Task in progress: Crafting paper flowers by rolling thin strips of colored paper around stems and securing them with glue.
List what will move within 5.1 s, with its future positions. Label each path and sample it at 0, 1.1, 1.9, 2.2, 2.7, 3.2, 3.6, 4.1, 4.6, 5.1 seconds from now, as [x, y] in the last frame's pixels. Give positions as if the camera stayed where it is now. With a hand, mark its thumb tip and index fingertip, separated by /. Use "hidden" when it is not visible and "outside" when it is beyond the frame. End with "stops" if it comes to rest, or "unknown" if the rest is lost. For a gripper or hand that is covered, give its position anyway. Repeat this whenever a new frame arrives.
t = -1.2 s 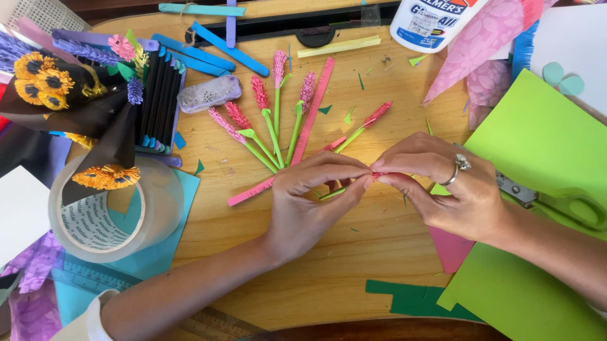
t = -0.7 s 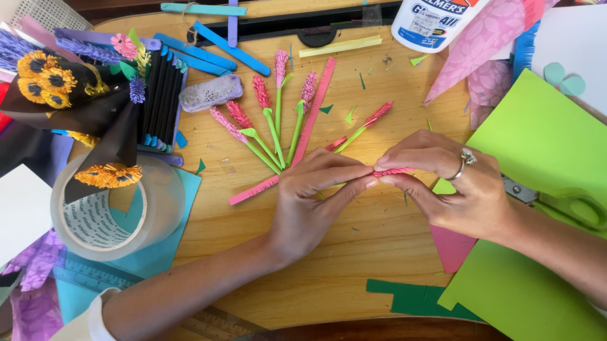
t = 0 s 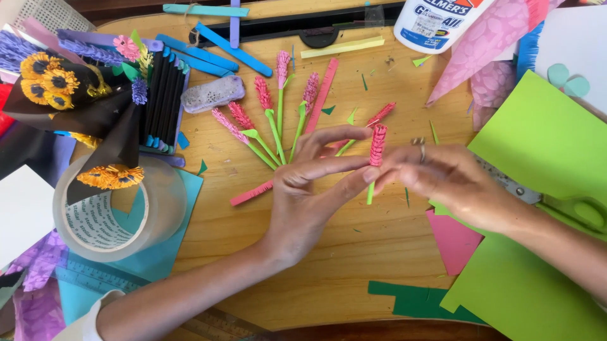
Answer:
pink paper flower with green stem: [376, 161] [375, 169] [374, 170] [374, 171] [372, 165] [372, 165] [371, 170] [370, 168] [374, 176] [370, 162]
left hand: [372, 176]/[375, 164] [379, 191]/[375, 173] [376, 186]/[375, 172] [375, 186]/[377, 174] [376, 183]/[377, 169] [380, 188]/[380, 166] [379, 187]/[384, 176] [382, 186]/[385, 177] [383, 191]/[391, 181] [381, 192]/[378, 166]
right hand: [400, 181]/[374, 174] [381, 196]/[370, 210] [378, 194]/[369, 205] [377, 200]/[369, 198] [381, 196]/[370, 189] [380, 195]/[377, 185] [377, 204]/[373, 194] [378, 203]/[380, 196] [376, 211]/[384, 199] [380, 192]/[376, 191]

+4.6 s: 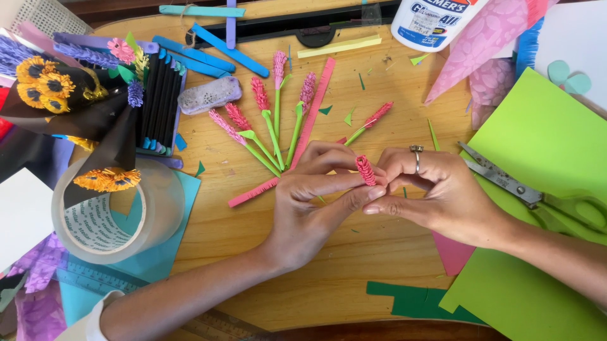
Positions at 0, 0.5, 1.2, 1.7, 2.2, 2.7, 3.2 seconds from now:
pink paper flower with green stem: [368, 176] [364, 163] [365, 164] [360, 166] [362, 160] [366, 163] [360, 165]
left hand: [376, 192]/[383, 182] [374, 192]/[371, 166] [367, 181]/[373, 161] [368, 180]/[373, 165] [367, 168]/[378, 159] [369, 174]/[367, 143] [365, 171]/[362, 154]
right hand: [370, 211]/[378, 199] [374, 192]/[371, 191] [374, 199]/[369, 191] [369, 201]/[364, 194] [365, 201]/[367, 189] [372, 207]/[374, 189] [366, 204]/[368, 185]

